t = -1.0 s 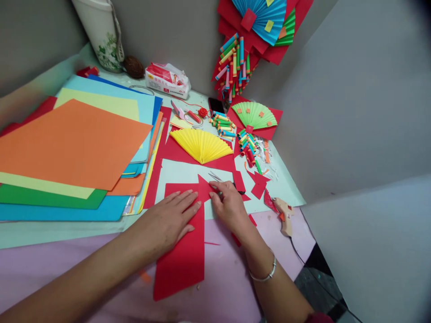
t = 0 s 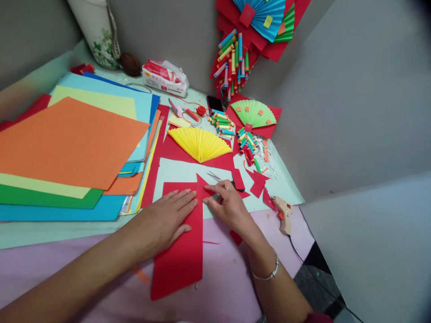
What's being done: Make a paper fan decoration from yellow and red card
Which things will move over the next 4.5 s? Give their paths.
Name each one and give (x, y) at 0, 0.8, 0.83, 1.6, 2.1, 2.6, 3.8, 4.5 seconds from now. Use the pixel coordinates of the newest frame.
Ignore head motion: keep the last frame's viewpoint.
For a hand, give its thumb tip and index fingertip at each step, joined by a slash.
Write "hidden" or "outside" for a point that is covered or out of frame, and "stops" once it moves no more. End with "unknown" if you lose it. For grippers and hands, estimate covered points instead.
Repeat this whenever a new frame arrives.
right hand: (206, 199)/(204, 187) (207, 197)/(205, 186) (207, 197)/(205, 186) (208, 200)/(204, 190) (208, 199)/(206, 190) (211, 199)/(203, 189) (212, 199)/(201, 190) (208, 200)/(199, 194)

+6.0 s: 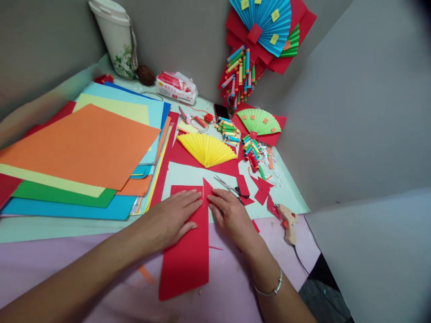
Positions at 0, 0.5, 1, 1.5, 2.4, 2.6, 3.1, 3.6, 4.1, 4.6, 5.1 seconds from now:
large red card sheet: (185, 242) (185, 242) (185, 242) (185, 243) (186, 243) (186, 243) (186, 243) (186, 243) (185, 244) (185, 244) (186, 231)
left hand: (192, 219)/(203, 202) (192, 220)/(202, 202) (192, 220)/(203, 202) (194, 222)/(205, 205) (196, 222)/(206, 205) (196, 223)/(206, 207) (196, 223)/(206, 207) (194, 223)/(205, 205) (197, 225)/(203, 205) (200, 228)/(204, 205) (195, 230)/(202, 204)
right hand: (213, 204)/(205, 197) (213, 204)/(205, 198) (213, 204)/(205, 198) (214, 203)/(204, 197) (214, 204)/(205, 197) (217, 202)/(208, 194) (215, 205)/(204, 196) (214, 206)/(202, 196) (211, 205)/(201, 198) (210, 206)/(198, 197) (207, 208)/(195, 201)

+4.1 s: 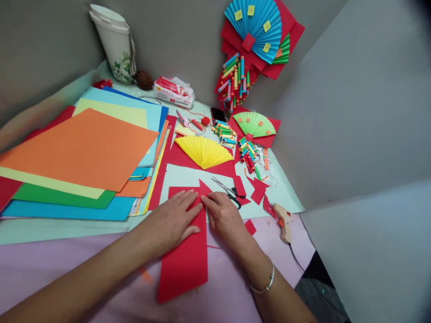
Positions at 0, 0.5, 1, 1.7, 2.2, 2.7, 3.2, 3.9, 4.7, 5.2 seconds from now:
large red card sheet: (184, 244) (184, 244) (185, 232) (183, 223) (184, 222) (183, 232) (182, 242) stops
thin white tape roll: hidden hidden hidden (184, 121) (190, 121) (202, 107) (232, 185) (218, 200) (208, 235) (209, 217)
left hand: (196, 226)/(202, 206) (199, 228)/(202, 205) (193, 231)/(200, 205) (200, 233)/(199, 209) (194, 233)/(199, 209) (198, 233)/(201, 208) (197, 226)/(202, 206) (199, 201)/(198, 199) (203, 215)/(200, 219) (199, 212)/(199, 211)
right hand: (209, 206)/(199, 199) (208, 207)/(196, 198) (205, 208)/(193, 202) (192, 131)/(192, 135) (188, 122)/(191, 123) (218, 104)/(215, 109) (251, 182)/(245, 187) (238, 196)/(233, 201) (217, 219)/(209, 232) (220, 220)/(214, 227)

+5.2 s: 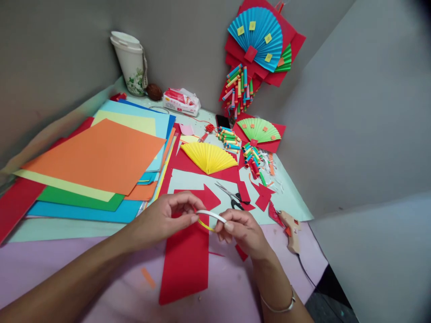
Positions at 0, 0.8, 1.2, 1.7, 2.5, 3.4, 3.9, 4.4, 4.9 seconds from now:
thin white tape roll: (211, 222) (203, 217) (202, 210) (201, 209) (200, 212) (196, 214) (198, 219) (202, 215) (201, 208)
left hand: (202, 216)/(202, 216) (202, 207)/(202, 207) (197, 195)/(197, 201) (197, 200)/(198, 204) (197, 197)/(195, 207) (196, 196)/(196, 212) (199, 210)/(205, 205) (198, 207)/(198, 208) (193, 199)/(193, 196)
right hand: (223, 225)/(217, 232) (212, 226)/(201, 227) (214, 225)/(203, 226) (209, 229)/(199, 228) (208, 228)/(199, 230) (207, 229)/(195, 235) (207, 229)/(198, 237) (213, 224)/(202, 230) (214, 225)/(203, 223)

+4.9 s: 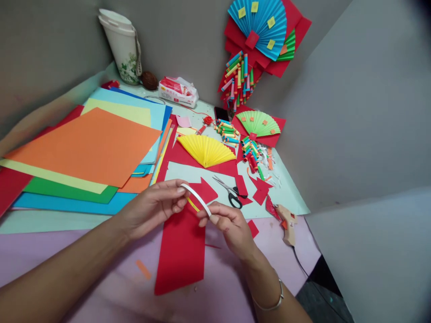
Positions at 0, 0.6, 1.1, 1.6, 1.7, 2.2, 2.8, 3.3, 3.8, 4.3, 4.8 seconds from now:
thin white tape roll: (196, 201) (205, 208) (201, 216) (201, 214) (198, 221) (198, 217) (193, 220) (196, 227) stops
left hand: (188, 192)/(188, 189) (192, 200)/(193, 209) (195, 216)/(194, 227) unknown
right hand: (209, 218)/(198, 216) (219, 210)/(208, 215) (206, 221)/(197, 228) (212, 218)/(204, 226) (208, 221)/(199, 229) (218, 220)/(208, 223) (207, 228)/(197, 229) (202, 229)/(194, 232) (201, 227)/(194, 232) (202, 229)/(195, 231) (203, 228)/(198, 230)

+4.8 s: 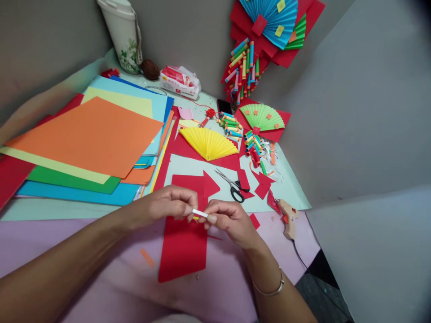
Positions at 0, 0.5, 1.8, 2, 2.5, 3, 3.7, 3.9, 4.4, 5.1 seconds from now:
thin white tape roll: (200, 215) (199, 219) (200, 212) (207, 204) (208, 191) (209, 187) (211, 191) stops
left hand: (193, 213)/(188, 219) (195, 218)/(190, 225) (194, 217)/(194, 220) (199, 206)/(202, 212) (207, 199)/(208, 199) (204, 193)/(202, 187) (201, 194)/(198, 194) (201, 194)/(197, 196) stops
right hand: (206, 218)/(200, 221) (201, 221)/(198, 224) (205, 214)/(200, 219) (214, 203)/(211, 202) (218, 203)/(220, 192) (207, 204)/(202, 199) (204, 211)/(197, 203) stops

